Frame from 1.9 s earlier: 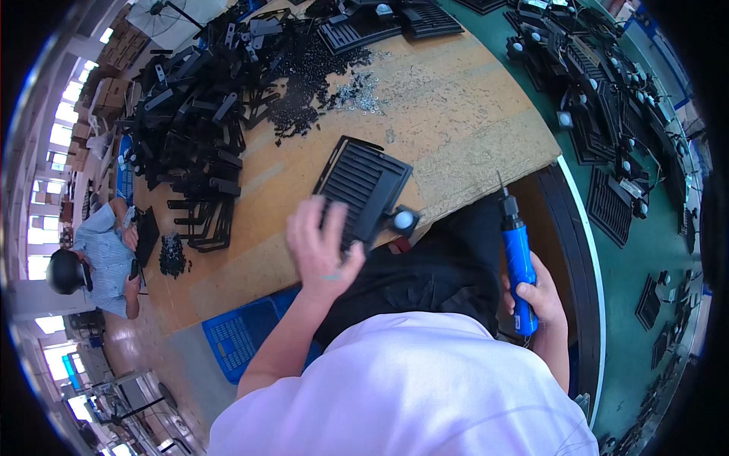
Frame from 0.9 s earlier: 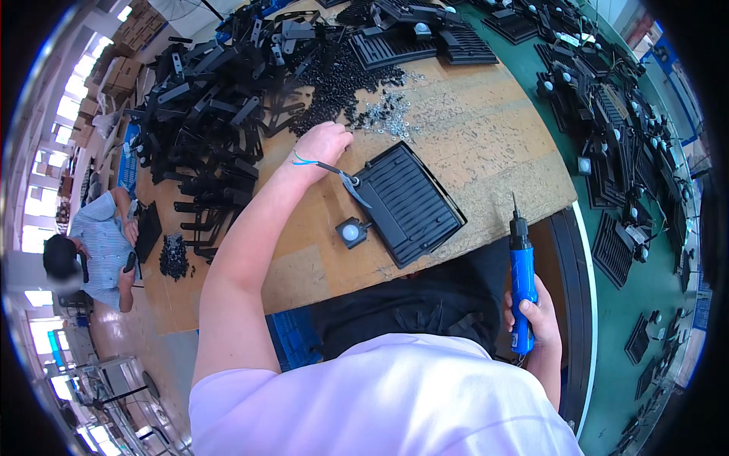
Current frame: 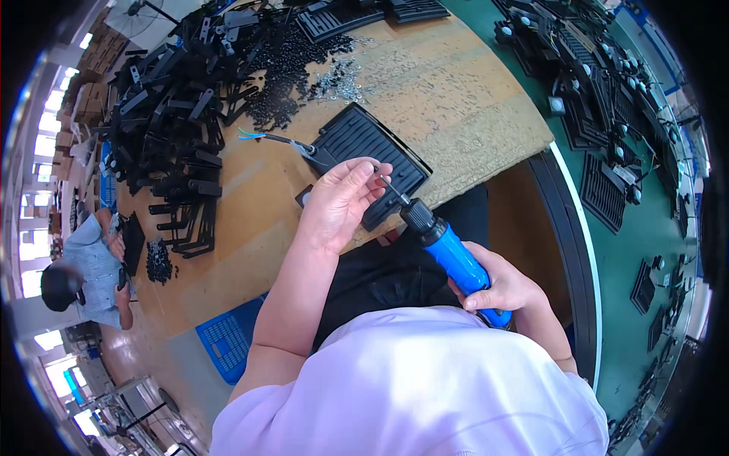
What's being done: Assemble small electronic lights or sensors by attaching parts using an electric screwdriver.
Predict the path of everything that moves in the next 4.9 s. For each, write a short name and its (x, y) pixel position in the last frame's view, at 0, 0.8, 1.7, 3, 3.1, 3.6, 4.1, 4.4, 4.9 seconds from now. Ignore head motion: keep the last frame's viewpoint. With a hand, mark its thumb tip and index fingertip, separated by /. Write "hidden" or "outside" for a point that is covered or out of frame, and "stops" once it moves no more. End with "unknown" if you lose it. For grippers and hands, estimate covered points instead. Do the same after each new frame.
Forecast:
blue electric screwdriver: (456, 259) (472, 261) (486, 262) (450, 275) (449, 274) (456, 272) (455, 270) (453, 262) (454, 264)
small black screw: (378, 177) (403, 167) (427, 178) (390, 206) (389, 205) (396, 205) (395, 203) (391, 197) (390, 197)
left hand: (362, 165)/(372, 162) (390, 154)/(401, 149) (364, 93)/(363, 91) (380, 203)/(380, 200) (380, 202)/(379, 200) (382, 205)/(382, 203) (384, 209)/(383, 207) (383, 204)/(384, 200) (383, 195)/(381, 193)
right hand: (465, 313)/(445, 255) (495, 302)/(459, 262) (500, 302)/(475, 263) (452, 310)/(443, 269) (450, 309)/(442, 269) (472, 301)/(449, 283) (466, 301)/(444, 273) (451, 301)/(450, 252) (458, 300)/(444, 260)

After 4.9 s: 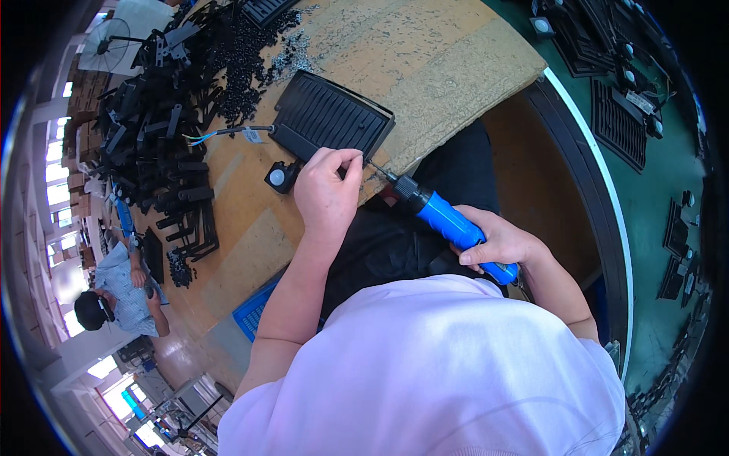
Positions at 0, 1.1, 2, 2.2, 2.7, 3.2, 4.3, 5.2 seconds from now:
blue electric screwdriver: (451, 222) (446, 227) (441, 229) (440, 231) (437, 231) (435, 232) (495, 144) (455, 38)
black sensor floodlight with bracket: (331, 121) (338, 134) (339, 131) (339, 132) (341, 130) (342, 132) (338, 128) (324, 128)
left hand: (357, 161)/(355, 159) (329, 121)/(342, 96) (335, 118)/(350, 91) (335, 119)/(349, 91) (334, 121)/(349, 92) (336, 124)/(350, 92) (283, 146)/(268, 123) (299, 169)/(283, 162)
right hand: (457, 264)/(442, 219) (456, 266)/(440, 223) (453, 270)/(437, 228) (453, 271)/(436, 230) (453, 271)/(437, 233) (448, 269)/(435, 239) (491, 191)/(495, 137) (353, 107)/(359, 105)

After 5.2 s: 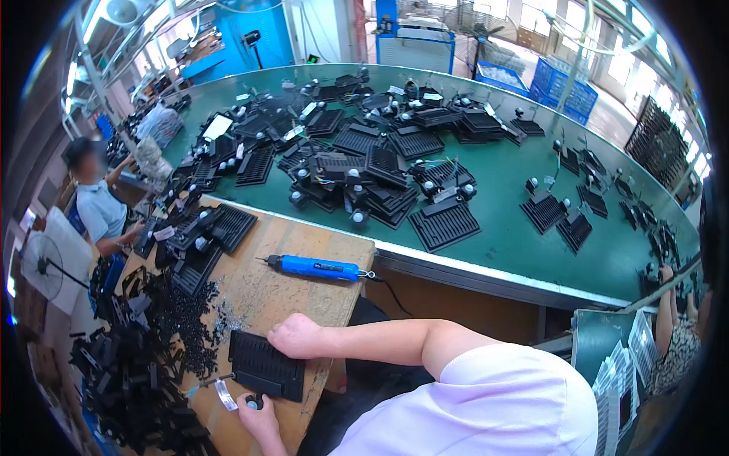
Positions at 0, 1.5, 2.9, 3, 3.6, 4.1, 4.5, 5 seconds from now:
blue electric screwdriver: (316, 268) (316, 268) (316, 268) (316, 268) (316, 259) (316, 255) stops
black sensor floodlight with tagged cable: (568, 161) (563, 150) (303, 312) (288, 337) (288, 363) (287, 356) stops
black U-shaped metal bracket: hidden hidden hidden hidden hidden hidden outside (204, 444)
left hand: (266, 399)/(251, 398) (307, 333)/(295, 320) (336, 352)/(311, 326) (288, 358)/(284, 349) (262, 343)/(265, 341) (166, 398)/(165, 397) (229, 454)/outside outside
right hand: (281, 343)/(284, 340) (548, 165)/(556, 171) (317, 238)/(336, 234) (302, 262)/(317, 259) (346, 273)/(334, 249) (340, 266)/(334, 248) stops

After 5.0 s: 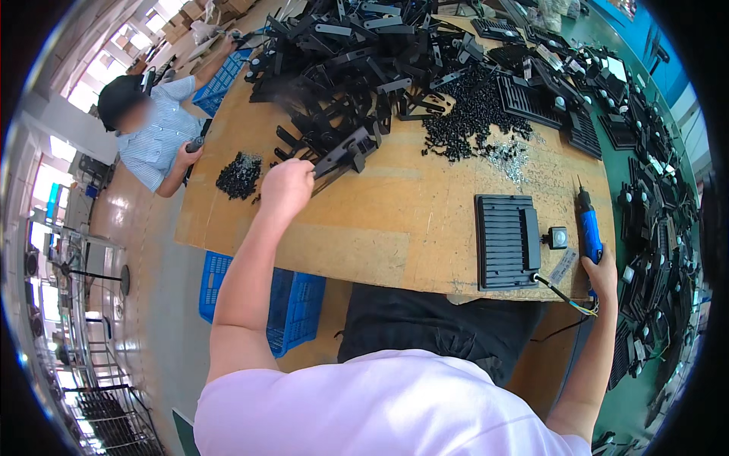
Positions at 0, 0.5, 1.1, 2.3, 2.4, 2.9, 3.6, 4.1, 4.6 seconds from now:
blue electric screwdriver: (590, 233) (607, 254) (580, 349) (565, 318) (565, 318) (563, 361) (533, 358) (531, 361) (512, 369)
black U-shaped metal bracket: (333, 166) (434, 242) (471, 239) (482, 242) (482, 242) (482, 242) (482, 242) (482, 242) (472, 241)
small black screw: hidden hidden hidden hidden hidden (529, 213) (528, 260) (527, 271) (508, 286)
left hand: (310, 174)/(307, 174) (411, 217)/(423, 214) (464, 219)/(474, 215) (475, 138)/(472, 134) (475, 132)/(472, 131) (523, 211)/(529, 206) (519, 257)/(527, 258) (523, 267)/(531, 266) (496, 291)/(509, 280)
right hand: (587, 260)/(598, 248) (599, 276)/(600, 269) (573, 370)/(570, 350) (567, 329)/(559, 315) (566, 329)/(559, 315) (554, 400)/(556, 353) (520, 394)/(522, 353) (522, 394)/(517, 358) (502, 395)/(502, 367)

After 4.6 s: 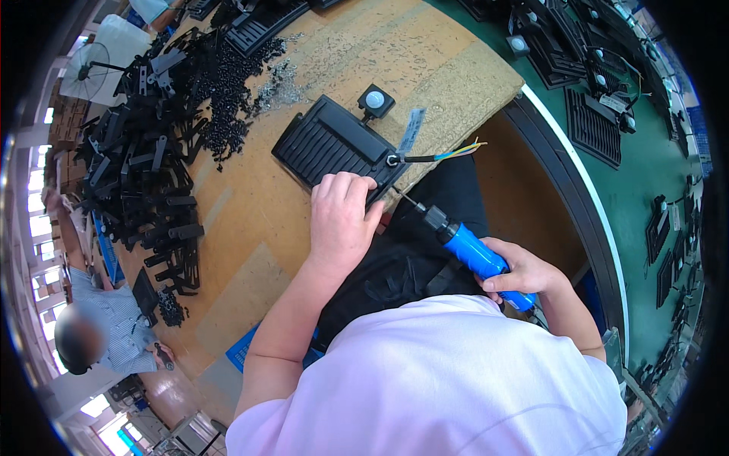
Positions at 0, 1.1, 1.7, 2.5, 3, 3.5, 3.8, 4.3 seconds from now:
blue electric screwdriver: (474, 253) (465, 258) (461, 253) (457, 250) (455, 253) (453, 254) (454, 256) (460, 256)
small black screw: (392, 186) (384, 186) (384, 183) (378, 182) (374, 184) (365, 186) (366, 187) (382, 188)
left hand: (378, 206)/(374, 187) (373, 200)/(375, 191) (332, 178)/(332, 169) (291, 105)/(286, 108) (334, 143)/(330, 140) (358, 186)/(360, 183) (360, 191)/(362, 184) (376, 201)/(378, 187)
right hand: (483, 290)/(468, 255) (471, 293)/(459, 259) (470, 290)/(455, 257) (466, 286)/(451, 250) (461, 290)/(448, 251) (459, 292)/(448, 253) (460, 293)/(447, 253) (467, 292)/(454, 253)

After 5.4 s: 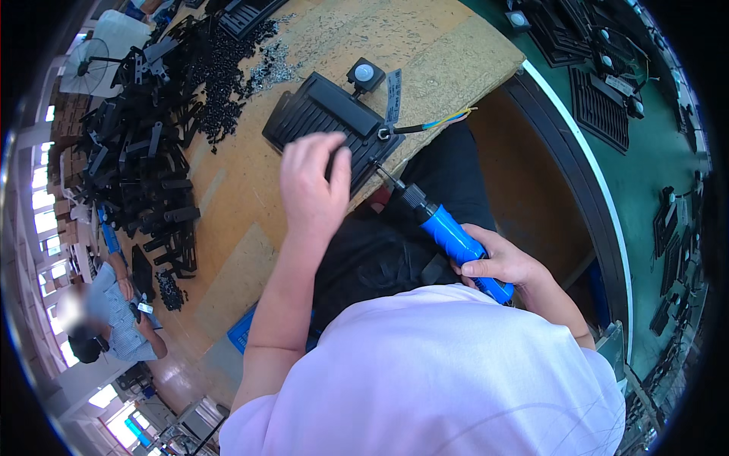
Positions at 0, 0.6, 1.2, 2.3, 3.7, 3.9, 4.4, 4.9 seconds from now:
blue electric screwdriver: (454, 239) (451, 242) (448, 240) (519, 221) (506, 186) (503, 187) (432, 235) (443, 246)
black sensor floodlight with tagged cable: (334, 131) (332, 136) (331, 138) (331, 149) (304, 143) stops
black U-shaped metal bracket: (300, 166) (300, 166) (300, 166) (290, 166) (327, 111) stops
small black screw: hidden hidden hidden hidden hidden hidden (291, 175) (328, 185)
left hand: (345, 152)/(341, 135) (355, 100)/(339, 88) (356, 102)/(340, 91) (372, 195)/(371, 180) (240, 98)/(239, 95) (199, 111)/(197, 108) (282, 179)/(289, 171) (321, 188)/(328, 182)
right hand: (462, 273)/(447, 239) (456, 273)/(444, 243) (454, 269)/(441, 248) (521, 255)/(512, 218) (507, 211)/(502, 181) (504, 213)/(500, 181) (448, 288)/(430, 229) (455, 301)/(435, 239)

